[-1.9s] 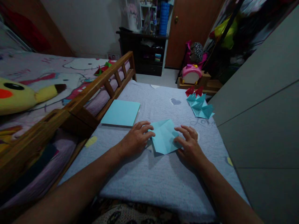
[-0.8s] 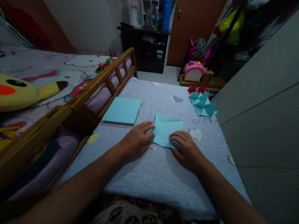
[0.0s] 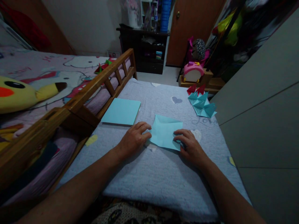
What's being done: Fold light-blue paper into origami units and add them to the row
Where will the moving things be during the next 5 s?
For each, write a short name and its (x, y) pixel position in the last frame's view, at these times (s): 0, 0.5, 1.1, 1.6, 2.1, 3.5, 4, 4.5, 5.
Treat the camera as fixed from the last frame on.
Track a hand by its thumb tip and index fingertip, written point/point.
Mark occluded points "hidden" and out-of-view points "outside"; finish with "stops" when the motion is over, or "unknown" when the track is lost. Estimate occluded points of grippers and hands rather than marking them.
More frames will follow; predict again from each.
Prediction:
left hand: (147, 135)/(150, 138) (142, 134)/(149, 135) (149, 141)/(151, 143) (156, 152)/(153, 155) (160, 150)/(157, 152) (154, 136)/(152, 137) stops
right hand: (181, 145)/(174, 142) (179, 144)/(173, 135) (176, 152)/(172, 140) (178, 147)/(173, 146) (179, 149)/(175, 144) (176, 143)/(177, 146) (177, 143)/(177, 146) (177, 143)/(177, 146) (179, 143)/(181, 147)

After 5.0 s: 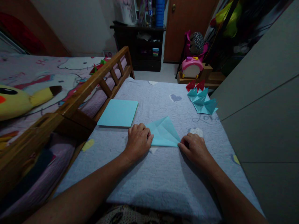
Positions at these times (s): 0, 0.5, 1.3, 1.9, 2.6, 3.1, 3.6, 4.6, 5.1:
left hand: (152, 135)/(149, 137) (152, 136)/(154, 133) (157, 158)/(159, 144) (156, 160)/(162, 148) (156, 158)/(161, 145) (156, 158)/(161, 145) (145, 158)/(149, 146) (141, 157)/(145, 149) (144, 133)/(151, 125)
right hand: (180, 143)/(182, 147) (180, 144)/(182, 147) (180, 143)/(182, 146) (182, 143)/(183, 143) (189, 144)/(187, 143) (167, 156)/(161, 148) (154, 165)/(153, 147) (186, 161)/(184, 150) (176, 147)/(174, 138)

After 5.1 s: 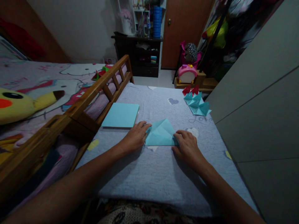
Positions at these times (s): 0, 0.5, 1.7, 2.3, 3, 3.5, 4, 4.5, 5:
creased light-blue origami paper sheet: (161, 134) (163, 132) (156, 132) (153, 134) (154, 134) stops
left hand: (145, 133)/(151, 126) (146, 134)/(153, 133) (143, 148)/(151, 143) (149, 149)/(152, 148) (149, 149)/(151, 150) (148, 145)/(149, 147) (149, 142)/(148, 143) (148, 140)/(147, 139) (147, 137)/(146, 137)
right hand: (175, 146)/(173, 137) (182, 138)/(177, 138) (174, 143)/(171, 145) (173, 147)/(163, 140) (174, 145)/(169, 143) (173, 143)/(171, 143) (173, 146)/(171, 145) (172, 142)/(170, 144) (172, 143)/(172, 144)

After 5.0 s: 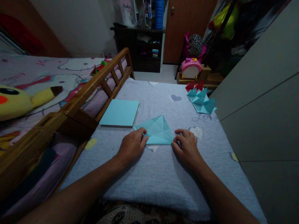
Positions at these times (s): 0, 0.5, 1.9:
left hand: (147, 136)/(146, 135) (146, 135)/(145, 135) (154, 153)/(157, 141)

